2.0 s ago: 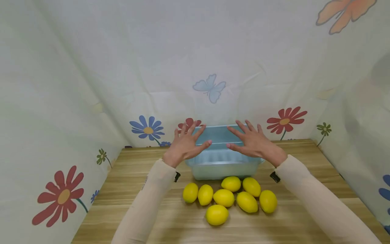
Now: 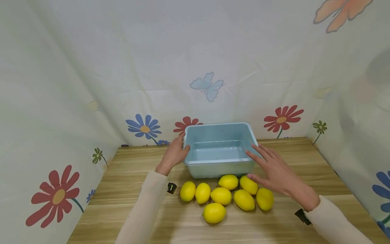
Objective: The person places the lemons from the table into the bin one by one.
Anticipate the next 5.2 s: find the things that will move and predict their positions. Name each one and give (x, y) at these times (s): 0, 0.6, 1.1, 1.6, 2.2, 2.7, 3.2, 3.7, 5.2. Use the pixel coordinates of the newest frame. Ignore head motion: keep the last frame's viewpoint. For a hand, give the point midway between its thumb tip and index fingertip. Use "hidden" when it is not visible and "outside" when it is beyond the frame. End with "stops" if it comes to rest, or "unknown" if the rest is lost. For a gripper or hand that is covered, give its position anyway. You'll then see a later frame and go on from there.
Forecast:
yellow lemon: (264, 199) (264, 199) (264, 199) (264, 199) (265, 201) (267, 202) (266, 197) (265, 185) (241, 144)
right hand: (241, 163) (246, 178) (249, 191) (250, 197) (250, 203) (255, 204) (253, 198) (251, 187) (229, 149)

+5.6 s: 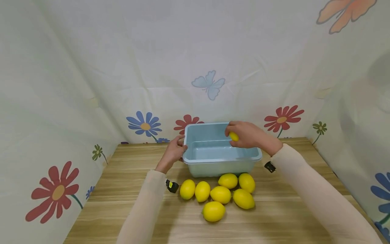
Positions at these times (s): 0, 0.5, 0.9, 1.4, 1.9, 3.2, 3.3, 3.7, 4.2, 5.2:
yellow lemon: (235, 135) (230, 130) (230, 127) (232, 129) (233, 129) (237, 145) stops
right hand: (224, 140) (220, 135) (220, 133) (222, 133) (224, 133) (222, 137) (222, 139) (225, 145) (224, 156) (229, 184)

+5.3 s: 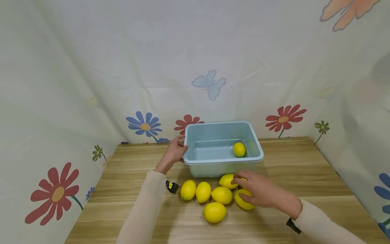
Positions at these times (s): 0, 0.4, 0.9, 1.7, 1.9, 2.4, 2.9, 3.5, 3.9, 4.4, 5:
yellow lemon: (245, 199) (245, 199) (245, 200) (247, 204) (248, 204) (249, 201) (250, 194) (250, 179) (249, 166) (246, 153) (239, 139)
right hand: (231, 188) (232, 196) (233, 198) (236, 206) (236, 206) (237, 203) (238, 195) (237, 179) (236, 167) (233, 154) (226, 140)

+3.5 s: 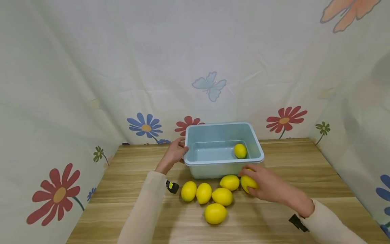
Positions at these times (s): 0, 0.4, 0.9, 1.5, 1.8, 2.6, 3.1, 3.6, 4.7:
yellow lemon: (250, 181) (249, 168) (247, 155) (239, 140) (234, 135) (226, 124) (227, 124) (226, 128) (221, 149)
right hand: (237, 181) (236, 169) (233, 156) (226, 142) (222, 136) (214, 127) (216, 127) (216, 131) (215, 132)

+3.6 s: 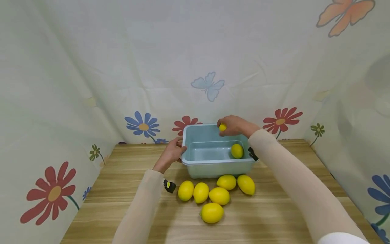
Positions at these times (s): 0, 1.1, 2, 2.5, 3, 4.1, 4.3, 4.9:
yellow lemon: (224, 127) (219, 149) stops
right hand: (214, 131) (213, 132) (221, 147) (228, 164) (232, 178) (235, 184) (235, 185) (235, 188)

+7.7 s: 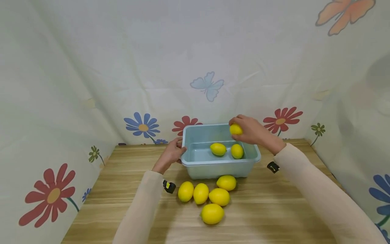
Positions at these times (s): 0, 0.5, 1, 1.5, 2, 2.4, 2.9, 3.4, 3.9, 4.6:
yellow lemon: (236, 129) (236, 126) (232, 132) (228, 137) (230, 158) (230, 158) (230, 158) (230, 158) hidden hidden
right hand: (226, 131) (227, 128) (223, 135) (220, 140) (220, 142) (219, 141) (217, 140) (216, 145) (213, 155) (216, 177)

